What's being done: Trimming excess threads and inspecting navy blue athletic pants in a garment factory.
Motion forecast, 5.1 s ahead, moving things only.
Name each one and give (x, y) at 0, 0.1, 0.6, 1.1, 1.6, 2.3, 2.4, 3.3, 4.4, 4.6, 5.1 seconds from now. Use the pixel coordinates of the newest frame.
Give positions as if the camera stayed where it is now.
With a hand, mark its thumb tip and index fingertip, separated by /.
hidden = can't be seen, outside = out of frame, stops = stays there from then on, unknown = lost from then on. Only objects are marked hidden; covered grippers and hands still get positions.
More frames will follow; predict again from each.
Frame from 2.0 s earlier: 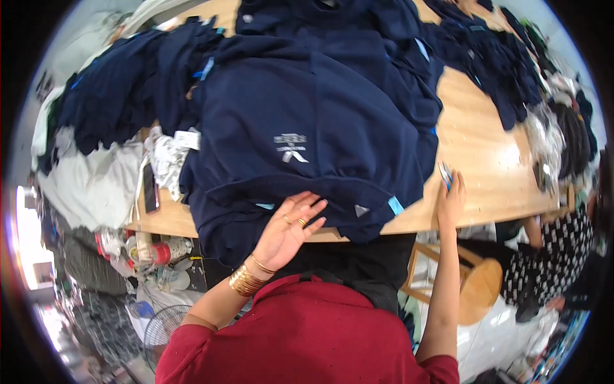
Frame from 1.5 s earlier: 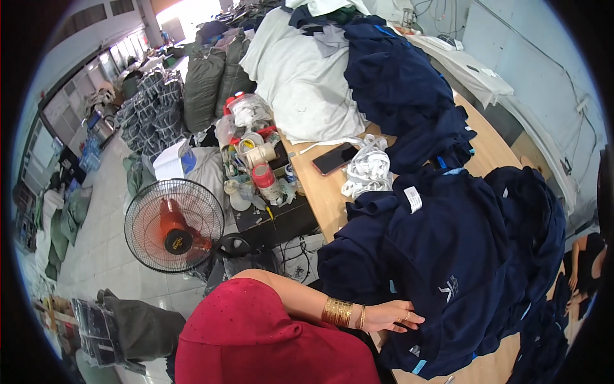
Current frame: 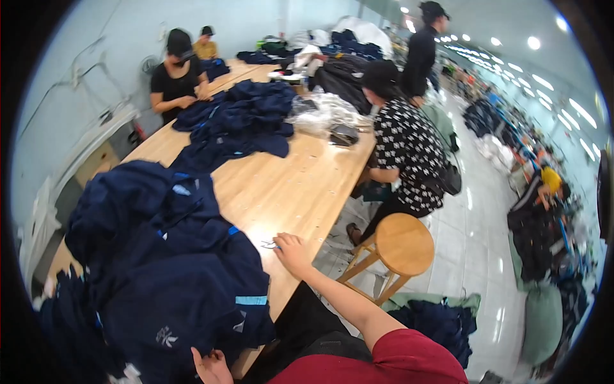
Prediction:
navy blue athletic pants: (173, 302) (177, 303) (177, 303) (168, 316) (149, 332) (149, 340) (149, 340) (150, 339) (150, 339) (147, 339) (145, 342)
blue thread snips: (273, 246) (274, 246) (269, 245) (253, 267) (208, 347) (207, 360) (209, 362) (205, 362) (208, 361) (207, 356) (203, 356)
left hand: (189, 350)/(197, 343) (187, 349)/(195, 342) (178, 347)/(186, 338) (177, 362)/(175, 350) (190, 358)/(185, 351) (186, 360)/(185, 354) (186, 361)/(185, 353) (187, 358)/(188, 351) (185, 359)/(190, 352) (193, 360)/(193, 351) (199, 363)/(188, 353)
right hand: (276, 249)/(275, 239) (274, 251)/(274, 240) (270, 249)/(271, 243) (254, 259)/(254, 263) (219, 346)/(219, 336) (224, 358)/(222, 348) (226, 360)/(223, 349) (223, 361)/(218, 349) (225, 360)/(224, 350) (225, 355)/(224, 345) (217, 356)/(211, 350)

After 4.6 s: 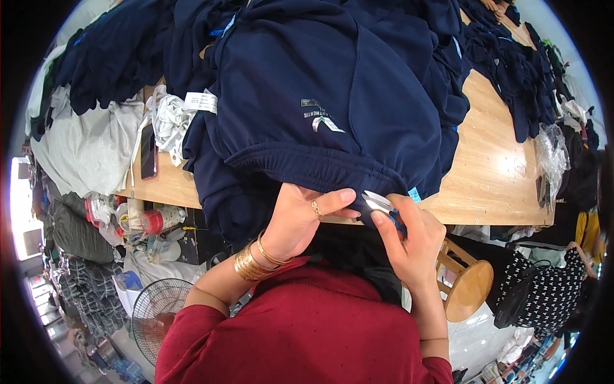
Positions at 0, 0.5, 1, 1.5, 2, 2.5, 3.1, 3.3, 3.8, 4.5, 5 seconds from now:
navy blue athletic pants: (329, 98) (329, 99) (332, 101) (332, 101) (334, 102) (333, 99) (331, 101) (331, 98) (350, 106) (369, 107) (367, 107)
blue thread snips: (386, 207) (411, 220) (394, 212) (430, 208) (405, 204) (406, 223) (388, 212) (388, 208) (349, 231) (348, 185) (345, 200)
left hand: (342, 180)/(349, 169) (351, 194)/(348, 167) (353, 200)/(352, 171) (356, 198)/(355, 169) (360, 200)/(361, 173) (357, 198)/(357, 168) (356, 201)/(357, 173) (355, 198)/(356, 170) (309, 189)/(314, 182) (311, 167)/(328, 168) (302, 175)/(323, 167)
right hand: (376, 215)/(388, 206) (381, 214)/(388, 203) (369, 204)/(380, 196) (390, 197)/(398, 192) (374, 203)/(385, 195) (377, 227)/(401, 200) (371, 219)/(392, 206) (371, 213)/(390, 201) (344, 221)/(348, 198) (350, 190)/(361, 182) (347, 198)/(358, 192)

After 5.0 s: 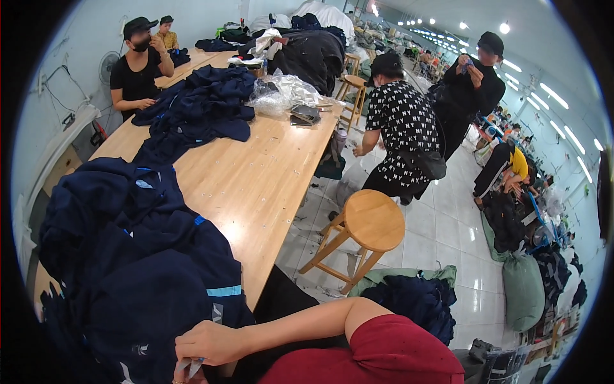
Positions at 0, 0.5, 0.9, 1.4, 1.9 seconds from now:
navy blue athletic pants: (152, 310) (150, 321) (141, 331) (135, 340) (150, 321)
blue thread snips: (193, 366) (187, 342) (220, 321) (209, 333) (204, 352)
left hand: (183, 373)/(184, 356) (184, 372)/(185, 374) (196, 360)/(187, 350) (192, 363)/(182, 350) (202, 366)/(192, 356)
right hand: (195, 362)/(188, 358) (187, 345)/(183, 338) (217, 325)/(199, 322) (209, 344)/(206, 329) (208, 356)/(210, 343)

